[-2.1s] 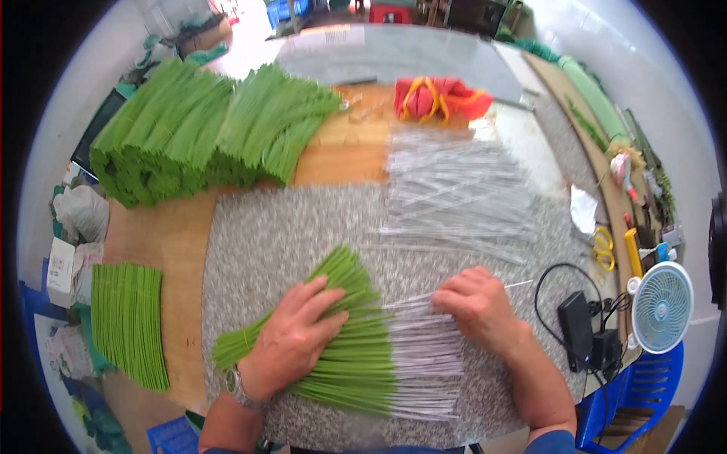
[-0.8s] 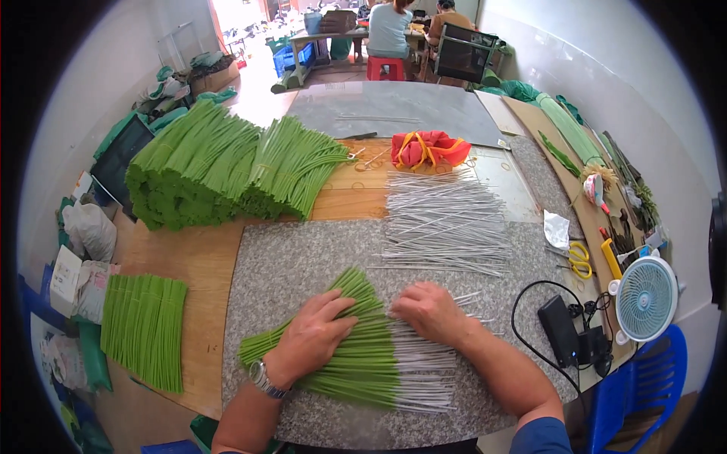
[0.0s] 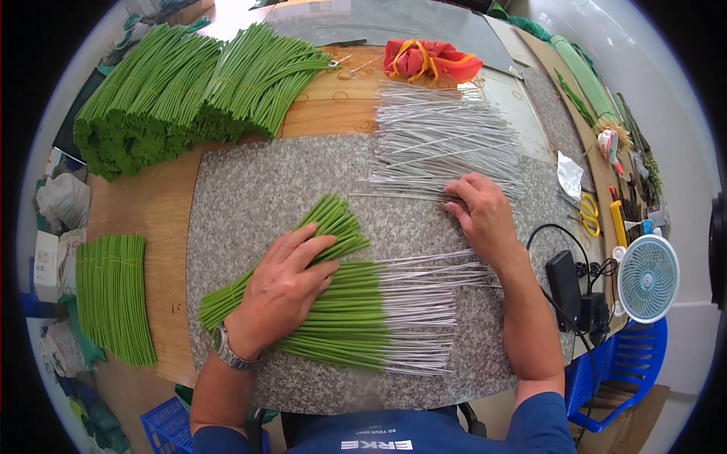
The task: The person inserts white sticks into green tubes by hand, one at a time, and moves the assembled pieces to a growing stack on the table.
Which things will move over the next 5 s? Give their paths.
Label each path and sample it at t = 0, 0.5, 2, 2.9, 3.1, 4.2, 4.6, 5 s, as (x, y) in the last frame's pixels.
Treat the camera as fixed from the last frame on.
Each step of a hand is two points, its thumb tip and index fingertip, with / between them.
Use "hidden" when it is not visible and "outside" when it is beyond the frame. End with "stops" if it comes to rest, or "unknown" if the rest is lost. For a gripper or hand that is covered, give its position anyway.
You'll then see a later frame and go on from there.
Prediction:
white stick: (418, 196) (426, 207) (450, 239) (449, 245) (438, 245) (408, 245) (408, 245) hidden
white stick: hidden hidden hidden hidden hidden (462, 241) (451, 251) (454, 246)
left hand: (319, 284)/(331, 268) (322, 293)/(333, 274) (322, 297)/(332, 265) stops
right hand: (446, 206)/(446, 193) (440, 212)/(438, 209) (462, 245)/(448, 239) (450, 251)/(436, 246) (431, 257)/(419, 248) (445, 247)/(427, 234) (433, 258)/(416, 248) (431, 260)/(413, 248)

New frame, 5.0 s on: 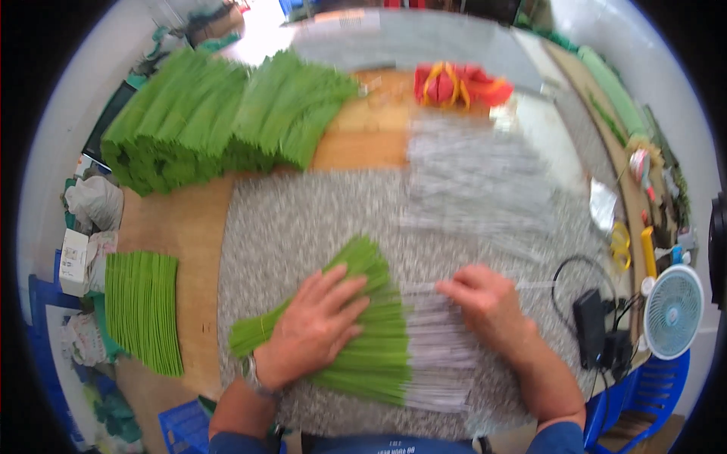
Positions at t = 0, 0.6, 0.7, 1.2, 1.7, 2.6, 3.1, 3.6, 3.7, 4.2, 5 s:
white stick: (483, 285) (463, 275) (460, 280) (459, 276) (452, 292) (458, 297) (444, 292) (444, 292) (444, 292) (444, 292) hidden
white stick: hidden hidden hidden hidden hidden hidden (465, 236) (456, 252) (457, 253) (462, 267) (461, 275)
left hand: (353, 333)/(364, 304) (370, 328)/(375, 300) (370, 333)/(374, 303) (338, 313)/(342, 275) (334, 305)/(335, 262) (335, 299)/(336, 286) (330, 300)/(338, 292) (331, 299)/(349, 284) (331, 300)/(349, 281) (329, 302)/(352, 284) (327, 303)/(352, 289)
right hand: (459, 300)/(441, 288) (423, 295)/(404, 285) (421, 301)/(404, 289) (409, 296)/(403, 287) (407, 304)/(404, 300) (408, 311)/(406, 305) (452, 247)/(454, 234) (458, 255)/(451, 250) (459, 260)/(447, 252) (454, 273)/(437, 265) (438, 287)/(417, 278)

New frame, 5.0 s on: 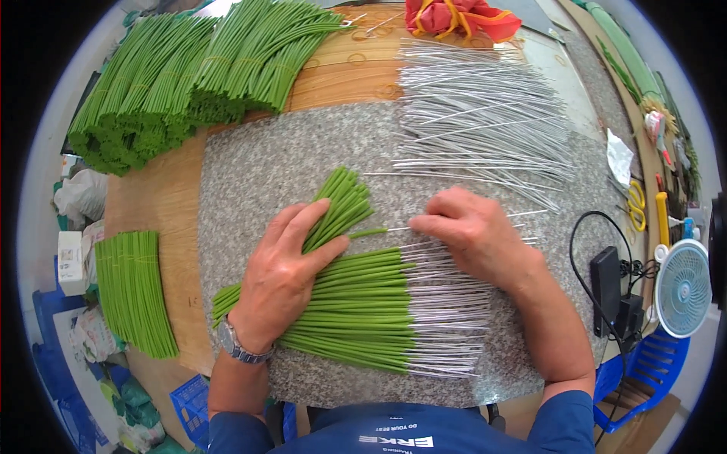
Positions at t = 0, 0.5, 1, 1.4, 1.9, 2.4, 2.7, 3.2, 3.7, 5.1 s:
white stick: (468, 220) (439, 222) (439, 222) (439, 222) (439, 222) (439, 222) (439, 222) (439, 222) hidden hidden
white stick: hidden hidden (472, 178) (468, 207) (469, 215) (469, 215) (469, 213) (465, 217) (452, 238) (449, 245)
left hand: (313, 259)/(340, 240) (315, 263)/(341, 248) (318, 262)/(343, 248) (317, 264)/(342, 248) (320, 261)/(344, 242) (322, 260)/(343, 242) (322, 261)/(344, 242) (322, 258)/(344, 233) (322, 258)/(334, 205) (325, 256)/(314, 207)
right hand: (442, 234)/(417, 224) (448, 194)/(446, 179) (467, 181)/(462, 176) (460, 210)/(446, 200) (462, 222)/(442, 211) (460, 222)/(442, 212) (459, 222)/(441, 213) (458, 223)/(441, 217) (413, 233)/(401, 231) (434, 196)/(436, 184)

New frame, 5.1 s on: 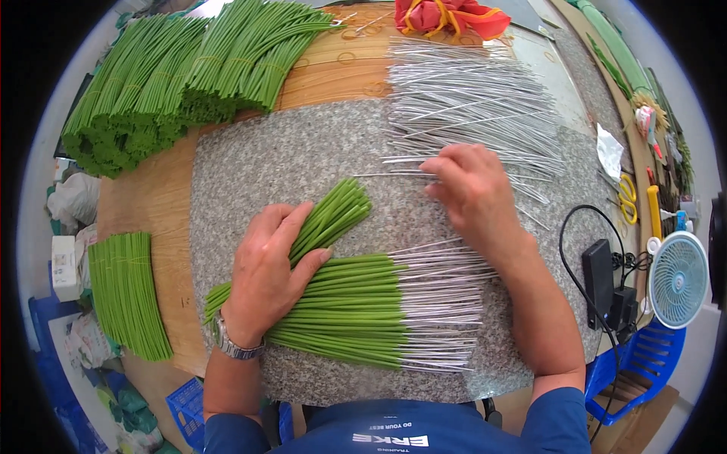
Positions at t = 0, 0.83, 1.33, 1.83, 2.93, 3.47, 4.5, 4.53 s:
white stick: (429, 174) (455, 193) (453, 202) (455, 204) (454, 236) (432, 226) stops
white stick: hidden hidden hidden hidden (474, 194) (477, 195) (463, 222) (463, 223)
right hand: (425, 191)/(426, 179) (455, 201)/(446, 193) (441, 211)/(434, 208) (442, 212)/(436, 207) (407, 265)/(401, 260) (451, 190)/(458, 186) (435, 227)/(431, 219) (435, 228)/(431, 220)

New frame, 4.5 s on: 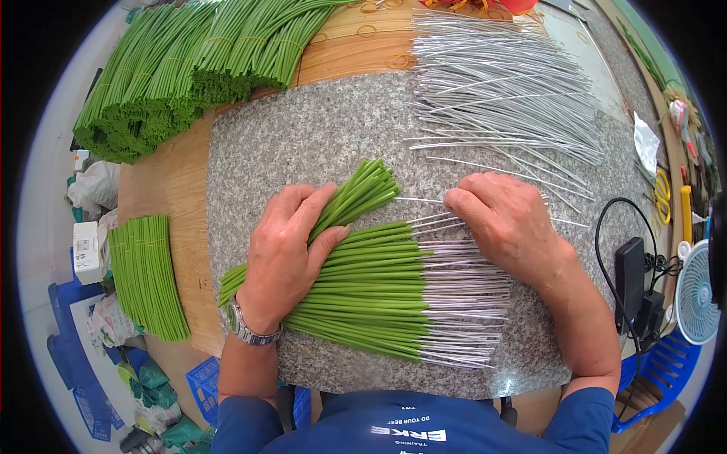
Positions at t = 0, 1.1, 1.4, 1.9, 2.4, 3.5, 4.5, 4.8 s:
white stick: (494, 208) (464, 217) hidden hidden hidden hidden hidden hidden
white stick: (509, 173) (510, 174) (498, 183) (497, 195) (495, 196) (466, 202) stops
right hand: (463, 212)/(459, 203) (481, 166)/(490, 166) (474, 181)/(477, 177) (468, 201)/(463, 192) (470, 201)/(464, 193) (459, 188)/(459, 170) (502, 197)/(481, 186) (506, 197)/(484, 185)

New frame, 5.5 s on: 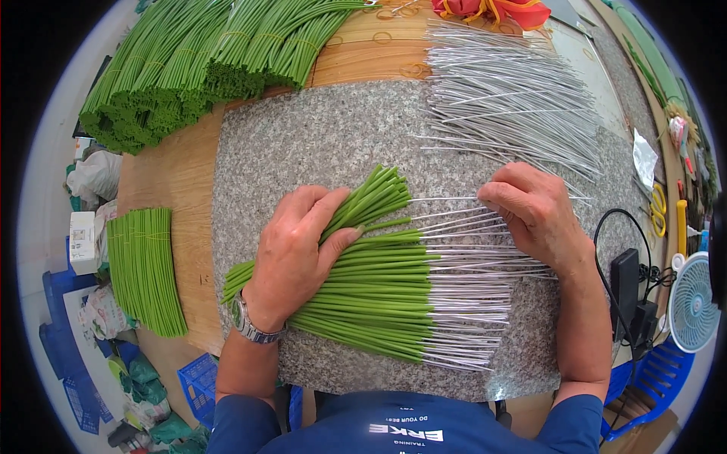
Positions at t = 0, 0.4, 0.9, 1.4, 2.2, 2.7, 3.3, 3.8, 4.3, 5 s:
white stick: (502, 197) (500, 201) (482, 206) (478, 207) (478, 207) (478, 207) hidden hidden hidden hidden
white stick: hidden hidden hidden (516, 149) (519, 190) (513, 196) (506, 196) (485, 208) (470, 200) (470, 200)
white stick: hidden hidden hidden hidden hidden hidden hidden (474, 229) (510, 202) (508, 196)
right hand: (503, 206)/(487, 196) (502, 210)/(486, 199) (433, 246)/(423, 233) (506, 150)/(506, 143) (510, 193)/(519, 190) (507, 202)/(512, 199) (505, 202)/(508, 197) (466, 233)/(460, 232) (488, 205)/(486, 204) (485, 203)/(479, 201)

